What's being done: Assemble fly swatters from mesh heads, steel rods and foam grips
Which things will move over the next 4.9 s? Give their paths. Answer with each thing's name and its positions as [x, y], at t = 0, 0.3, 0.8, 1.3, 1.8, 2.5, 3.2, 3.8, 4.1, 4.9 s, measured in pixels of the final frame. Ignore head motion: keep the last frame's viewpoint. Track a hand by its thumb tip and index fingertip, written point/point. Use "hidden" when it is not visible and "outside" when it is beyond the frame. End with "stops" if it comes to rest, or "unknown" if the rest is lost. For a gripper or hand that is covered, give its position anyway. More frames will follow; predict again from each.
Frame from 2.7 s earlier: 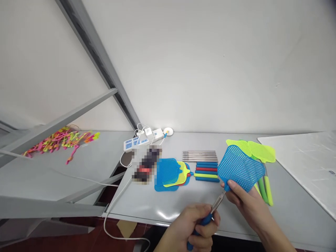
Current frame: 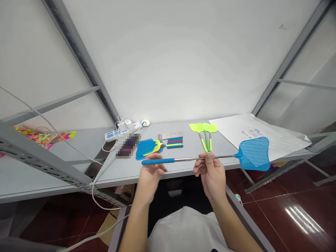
blue mesh swatter head: [254, 154] [238, 151] [276, 143] [305, 144] [278, 142] [300, 137] [276, 137] [321, 131] [274, 140] [259, 147]
steel rod with blue grip: [186, 160] [176, 169] [170, 162] [173, 163] [174, 160] [203, 155] [183, 160] [220, 156] [195, 157] [177, 163]
left hand: [164, 168]/[160, 158] [177, 167]/[178, 178] [136, 164]/[134, 181] [109, 167]/[107, 185] [118, 164]/[129, 174] [111, 165]/[112, 171] [92, 170]/[97, 167] [164, 159]/[169, 161] [138, 157]/[145, 159] [116, 163]/[124, 163]
right hand: [207, 154]/[199, 157] [192, 161]/[185, 165] [237, 142]/[232, 146] [262, 141]/[261, 144] [210, 149]/[205, 151] [234, 143]/[229, 147] [211, 149]/[209, 151] [189, 164]/[188, 162] [219, 148]/[214, 150] [230, 148]/[219, 145]

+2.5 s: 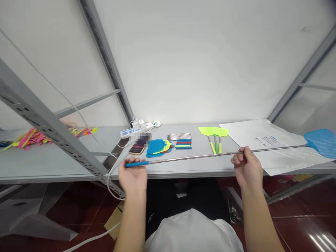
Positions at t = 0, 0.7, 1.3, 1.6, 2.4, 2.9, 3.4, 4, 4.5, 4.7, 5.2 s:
blue mesh swatter head: [322, 143] [293, 142] outside [291, 145] [273, 152] [262, 151] [246, 147] [228, 148] [227, 123] [225, 123] [210, 128]
steel rod with blue grip: [213, 155] [193, 159] [231, 158] [205, 157] [187, 161] [193, 160] [186, 160] [190, 160] [221, 148] [224, 143] [214, 139]
left hand: [127, 158]/[128, 163] [112, 161]/[116, 158] [174, 157]/[179, 160] [151, 153]/[157, 155] [132, 156]/[139, 157] [169, 158]/[168, 161] [163, 161]/[164, 167] [183, 163]/[186, 163] [173, 159]/[176, 160] [168, 153]/[169, 156] [174, 143]/[174, 147]
right hand: [246, 147]/[241, 151] [222, 151]/[219, 154] [199, 163]/[198, 162] [230, 150]/[224, 152] [242, 151]/[230, 148] [229, 151]/[216, 149] [247, 148]/[237, 142] [210, 154]/[202, 149] [214, 150]/[218, 144] [219, 146]/[226, 139] [214, 142]/[215, 140]

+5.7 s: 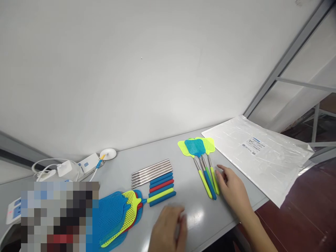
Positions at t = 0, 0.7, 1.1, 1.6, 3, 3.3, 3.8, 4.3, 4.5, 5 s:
steel rod with blue grip: [207, 178] [207, 178] [207, 178] [207, 178] [210, 178] [207, 176] [206, 176] [211, 187] stops
right hand: [217, 172]/[216, 167] [216, 182]/[213, 170] [217, 182]/[213, 170] [218, 182]/[213, 173] [202, 154]/[205, 159] [200, 154]/[203, 158] [198, 154]/[201, 160] [209, 149]/[210, 156] [209, 150]/[209, 157] [192, 161]/[195, 168]

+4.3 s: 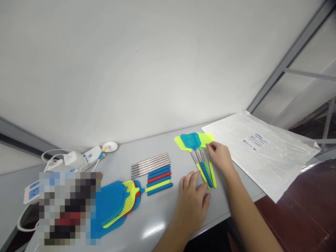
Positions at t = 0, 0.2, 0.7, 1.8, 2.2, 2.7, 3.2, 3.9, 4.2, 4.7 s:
telescopic steel rod: hidden hidden [149, 161] [146, 166] [143, 158] [197, 203] [232, 226] hidden hidden hidden
blue foam grip: [160, 189] [160, 189] [160, 189] [160, 189] [160, 189] [160, 189] [156, 223] outside outside hidden
left hand: [206, 194]/[209, 187] [205, 194]/[209, 187] [175, 200]/[180, 196] [155, 212]/[156, 205] [155, 210]/[156, 201] [154, 212]/[154, 202] [149, 232]/[150, 227] outside outside unknown
right hand: [207, 144]/[208, 151] [206, 145]/[207, 152] [189, 155]/[191, 161] [139, 168]/[140, 168] [146, 155]/[145, 153] [213, 187]/[215, 186] [249, 208]/[249, 204] unknown

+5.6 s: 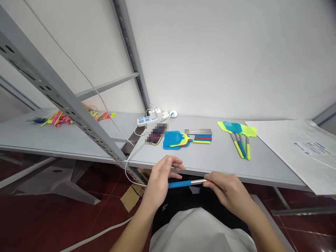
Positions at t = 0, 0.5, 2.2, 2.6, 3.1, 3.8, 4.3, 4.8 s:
telescopic steel rod: [195, 182] [154, 162] [180, 177] [188, 180] [191, 182] [191, 184] [215, 179] [242, 172]
blue foam grip: [180, 184] hidden [172, 188] [176, 190] [181, 193] hidden hidden hidden
blue mesh swatter head: [173, 138] [173, 138] [239, 161] [249, 164] [226, 166] [222, 167] [247, 159] [281, 157]
left hand: [167, 158]/[182, 165] [155, 166]/[161, 170] [177, 183]/[179, 180] [183, 187]/[188, 187] [185, 192]/[189, 184] [184, 193]/[189, 185] [211, 188]/[211, 194] [240, 177]/[235, 188]
right hand: [205, 182]/[205, 188] [169, 149]/[169, 134] [244, 158]/[242, 157] [259, 167]/[257, 170] [234, 173]/[237, 177] [230, 171]/[233, 174] [234, 170]/[236, 184] [254, 167]/[249, 171]

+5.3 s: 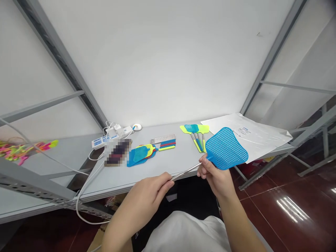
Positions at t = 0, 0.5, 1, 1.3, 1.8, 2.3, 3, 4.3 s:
telescopic steel rod: [181, 174] [179, 169] [172, 166] [171, 170] [174, 164] [170, 165] [179, 163] [168, 162]
blue foam grip: hidden [142, 189] [116, 177] [107, 184] [95, 183] [43, 196] [71, 190] [63, 184]
blue mesh swatter head: [226, 148] [246, 139] [244, 153] [238, 156] [251, 149] [267, 146] [282, 138] [266, 137]
left hand: [171, 183]/[167, 194] [153, 185]/[157, 183] [186, 182]/[187, 195] [162, 167]/[169, 184] [128, 168]/[138, 181] [85, 175]/[99, 190] [100, 176]/[121, 183] [106, 171]/[126, 172]
right hand: [203, 159]/[202, 161] [216, 151]/[213, 152] [202, 157]/[197, 161] [198, 160]/[193, 165] [217, 151]/[212, 154] [236, 146]/[231, 149] [225, 148]/[218, 152] [219, 148]/[212, 149]

